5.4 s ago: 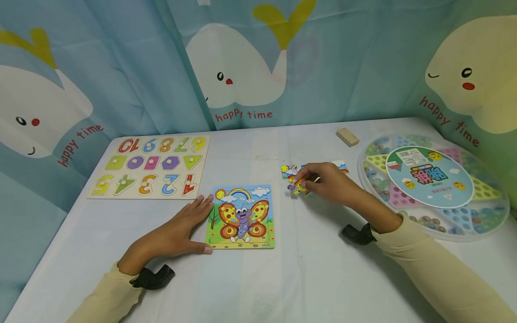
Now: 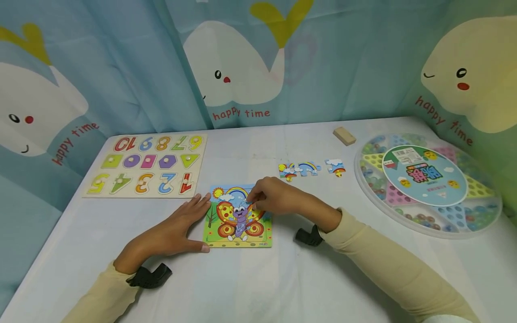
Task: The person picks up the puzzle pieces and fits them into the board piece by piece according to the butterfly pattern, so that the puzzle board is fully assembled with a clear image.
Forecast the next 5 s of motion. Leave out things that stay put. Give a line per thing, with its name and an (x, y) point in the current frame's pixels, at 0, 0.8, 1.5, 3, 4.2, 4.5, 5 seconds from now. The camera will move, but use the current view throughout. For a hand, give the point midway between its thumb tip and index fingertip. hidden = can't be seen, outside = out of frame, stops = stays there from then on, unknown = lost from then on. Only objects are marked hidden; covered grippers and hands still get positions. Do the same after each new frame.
sun puzzle piece: (287, 170) hidden hidden (286, 171) (280, 172) (271, 173) (254, 174)
right hand: (261, 206) (272, 184) (285, 171) (293, 170) (289, 165) (279, 166) (262, 166)

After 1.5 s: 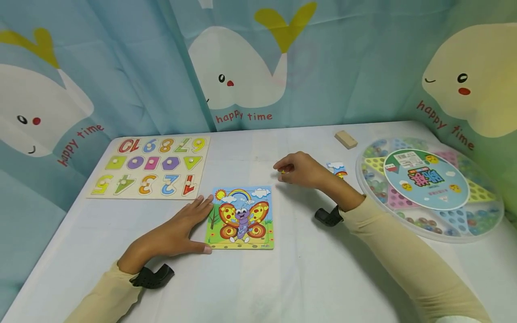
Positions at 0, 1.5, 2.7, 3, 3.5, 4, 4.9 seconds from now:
sun puzzle piece: hidden (288, 173) (282, 174) (273, 176) (256, 175) (235, 182) (221, 195)
right hand: (287, 173) (295, 173) (291, 167) (281, 168) (265, 168) (243, 175) (229, 189)

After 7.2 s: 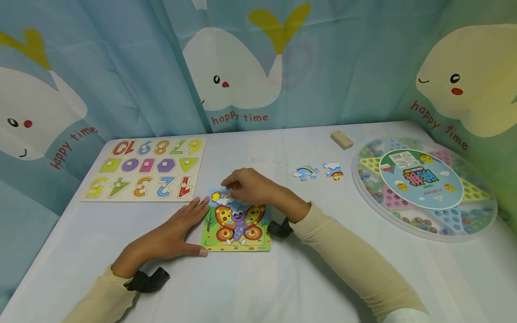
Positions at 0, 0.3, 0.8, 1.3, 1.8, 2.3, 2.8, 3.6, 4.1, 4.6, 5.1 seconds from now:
rainbow puzzle piece: (305, 172) (305, 172) (305, 172) (305, 172) (305, 172) (305, 172) (304, 172) (305, 173) (307, 174) (306, 174) (293, 174)
right hand: (235, 190) (239, 189) (250, 185) (268, 176) (294, 166) (309, 165) (314, 168) (315, 172) (318, 169) (316, 170) (304, 168)

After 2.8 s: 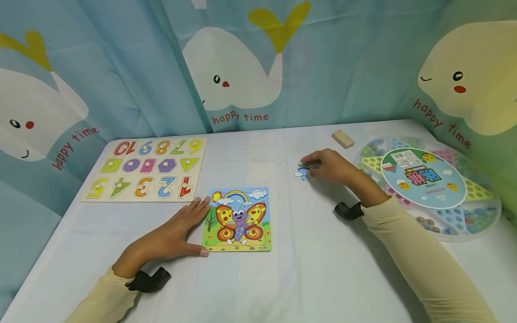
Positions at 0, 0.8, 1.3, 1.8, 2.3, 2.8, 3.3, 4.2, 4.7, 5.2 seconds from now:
rainbow puzzle piece: (305, 171) (305, 172) (307, 174) (306, 174) (293, 174) (281, 176) (267, 182) (249, 186) (239, 194) (236, 197)
right hand: (315, 168) (316, 172) (319, 169) (317, 169) (305, 168) (292, 169) (278, 175) (258, 180) (248, 188) (244, 192)

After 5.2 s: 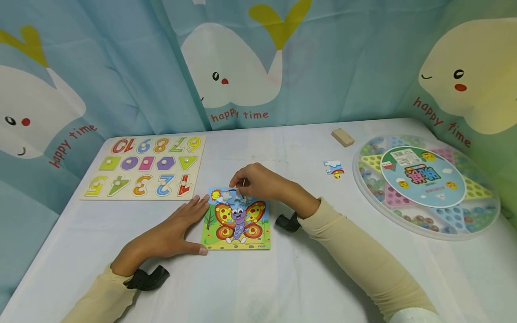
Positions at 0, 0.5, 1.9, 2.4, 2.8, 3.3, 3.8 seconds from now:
right hand: (244, 191) (243, 193) (245, 196) (244, 196) (244, 196) (249, 190) (266, 184)

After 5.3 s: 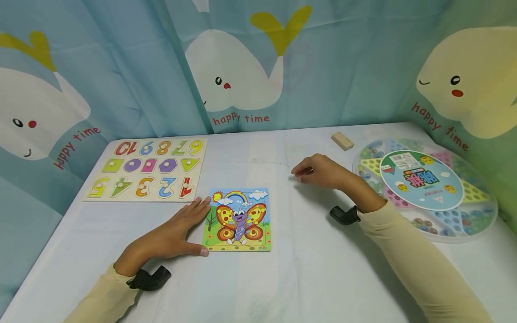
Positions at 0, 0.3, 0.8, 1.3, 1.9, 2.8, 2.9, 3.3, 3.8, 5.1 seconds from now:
cloud and wing tip puzzle piece: (334, 170) (334, 170) (334, 170) (333, 168) (331, 175) (327, 179) (325, 178) (316, 180) (304, 184) (272, 190)
right hand: (307, 176) (314, 174) (329, 170) (337, 169) (338, 172) (337, 169) (335, 169) (326, 171) (314, 174) (281, 181)

